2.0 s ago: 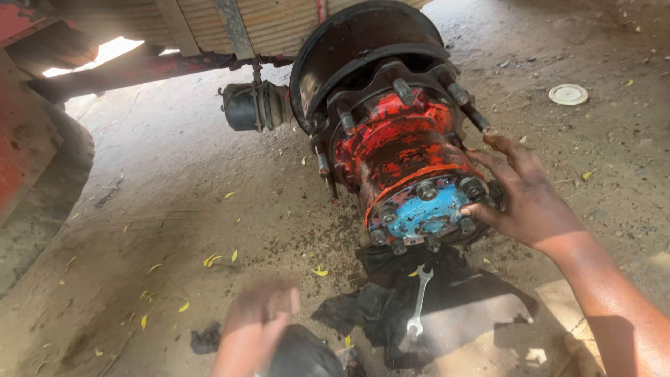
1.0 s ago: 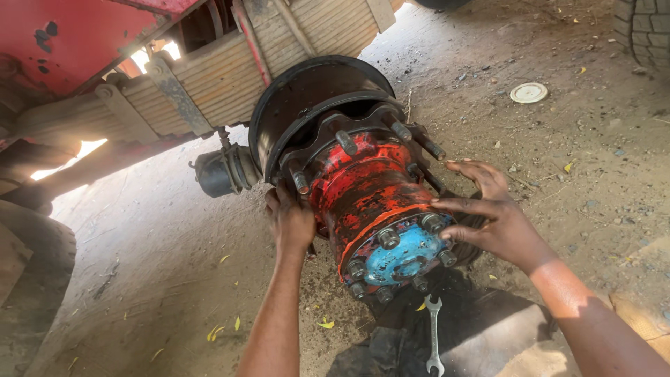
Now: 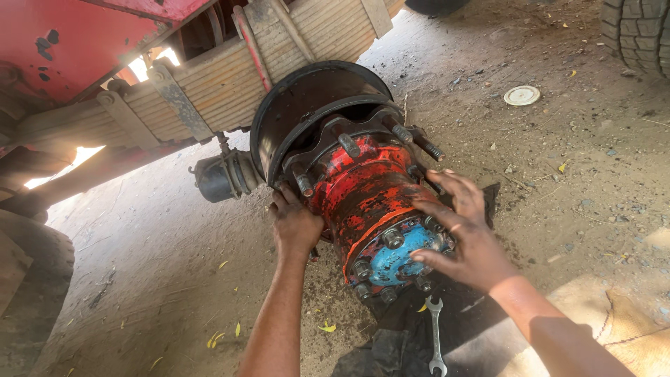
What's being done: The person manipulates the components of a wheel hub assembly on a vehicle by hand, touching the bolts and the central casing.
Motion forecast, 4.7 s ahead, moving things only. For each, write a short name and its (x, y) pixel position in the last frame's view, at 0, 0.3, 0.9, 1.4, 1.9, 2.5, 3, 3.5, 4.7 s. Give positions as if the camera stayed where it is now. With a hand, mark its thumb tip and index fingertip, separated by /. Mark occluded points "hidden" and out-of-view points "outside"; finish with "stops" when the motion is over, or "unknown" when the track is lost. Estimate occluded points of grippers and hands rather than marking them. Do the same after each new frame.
red wheel hub with blue end cap and studs: (372, 206) (373, 206) (375, 207) (376, 207) (373, 208) (368, 206) (361, 207) (356, 208) (350, 210)
left hand: (317, 217)/(276, 185) (314, 218)/(276, 185) (317, 218)/(278, 183) (313, 220)/(277, 185) (312, 218)/(276, 185) (304, 214)/(268, 184) (303, 215)/(267, 185) (298, 214)/(262, 185) (294, 215)/(255, 187)
right hand: (411, 262)/(413, 207) (404, 259)/(410, 210) (425, 246)/(428, 208) (433, 242)/(438, 204) (415, 248)/(418, 210) (436, 245)/(439, 209) (429, 253)/(431, 210) (426, 244)/(429, 209) (428, 254)/(428, 219)

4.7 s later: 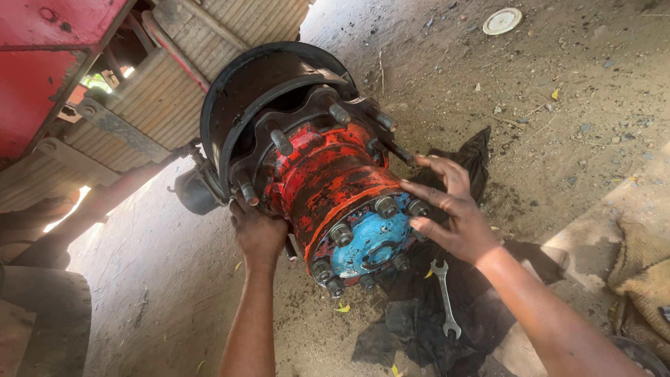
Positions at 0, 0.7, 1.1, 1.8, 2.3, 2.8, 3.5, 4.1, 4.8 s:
red wheel hub with blue end cap and studs: (331, 197) (330, 197) (326, 199) (339, 192) (355, 197) (368, 197) (373, 195) (378, 172) (384, 166)
left hand: (279, 213)/(234, 194) (278, 212)/(231, 193) (274, 213)/(227, 192) (277, 202)/(255, 188) (293, 210)/(259, 198) (299, 235)/(272, 210) (398, 221)/(375, 209) (356, 235)/(367, 235) (329, 221)/(321, 214)
right hand: (411, 228)/(405, 191) (423, 216)/(409, 191) (426, 201)/(401, 182) (477, 138)/(452, 118) (459, 85)/(421, 84) (454, 93)/(430, 73) (312, 126)/(287, 63) (318, 132)/(285, 67) (407, 233)/(372, 210)

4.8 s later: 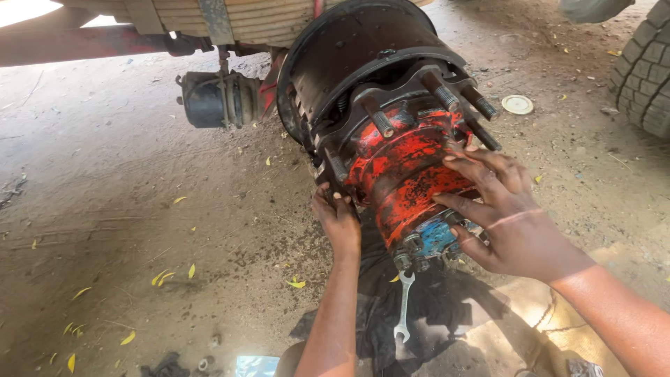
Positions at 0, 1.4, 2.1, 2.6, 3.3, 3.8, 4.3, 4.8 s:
right hand: (459, 234)/(438, 201) (448, 240)/(453, 199) (459, 239)/(466, 202) (470, 226)/(477, 187) (443, 240)/(455, 195) (454, 232)/(467, 196) (454, 228)/(473, 186) (404, 256)/(423, 212)

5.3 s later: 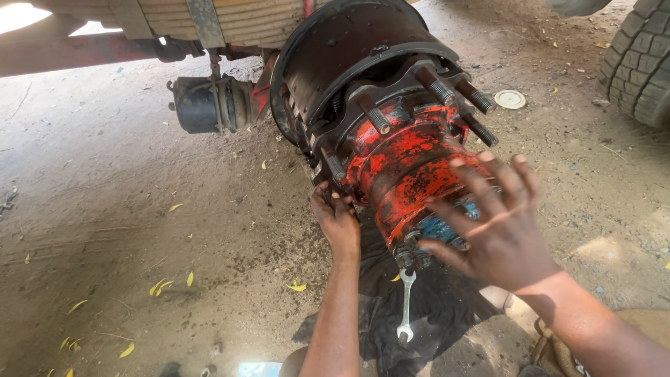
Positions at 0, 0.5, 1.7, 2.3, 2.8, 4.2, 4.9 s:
red wheel hub with blue end cap and studs: (411, 168) (408, 170) (393, 171) (389, 171) (376, 173) (368, 175) (367, 176)
left hand: (333, 193)/(328, 183) (328, 194)/(324, 183) (320, 192)/(315, 183) (318, 194)/(314, 184) (312, 195)/(307, 184) (305, 198)/(301, 186) (305, 197)/(301, 185)
right hand: (417, 248)/(431, 207) (457, 227)/(464, 195) (464, 222)/(470, 181) (465, 223)/(484, 181) (439, 226)/(460, 174) (465, 217)/(461, 184) (472, 219)/(468, 185)

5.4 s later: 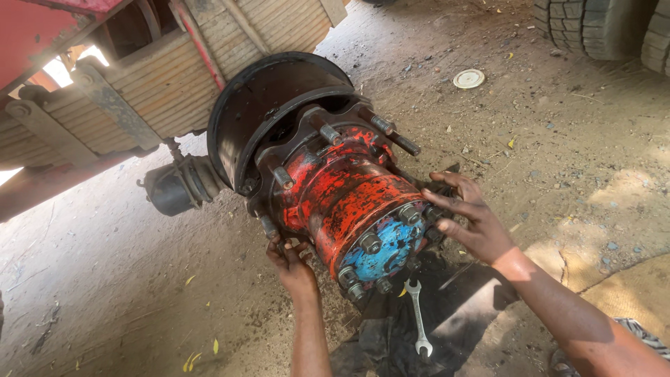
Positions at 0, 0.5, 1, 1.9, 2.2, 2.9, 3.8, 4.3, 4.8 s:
red wheel hub with blue end cap and studs: (338, 207) (350, 206) (371, 211) (374, 204) (373, 182) (378, 179) (383, 179) stops
left hand: (286, 245)/(278, 236) (294, 248)/(299, 250) (303, 269)/(309, 265) (396, 215)/(408, 208) (406, 273)/(413, 275) (287, 227)/(307, 228) (320, 228)/(307, 231) stops
right hand: (438, 227)/(425, 198) (439, 106)/(420, 99) (451, 104)/(423, 89) (297, 186)/(262, 129) (352, 262)/(314, 225) (416, 250)/(397, 218) (426, 239)/(417, 203) (416, 243)/(415, 206) (417, 240)/(418, 198)

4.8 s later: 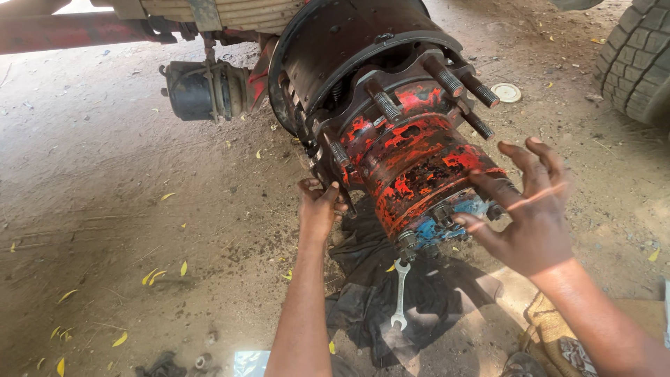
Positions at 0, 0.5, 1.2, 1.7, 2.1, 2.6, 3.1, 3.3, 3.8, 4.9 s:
right hand: (458, 220)/(473, 181) (467, 209)/(486, 185) (528, 172)/(496, 180) (489, 156)/(480, 163) (509, 197)/(501, 179) (455, 218)/(457, 189) (440, 232)/(446, 195) (406, 254)/(424, 208) (420, 243)/(431, 202) (481, 204)/(481, 173)

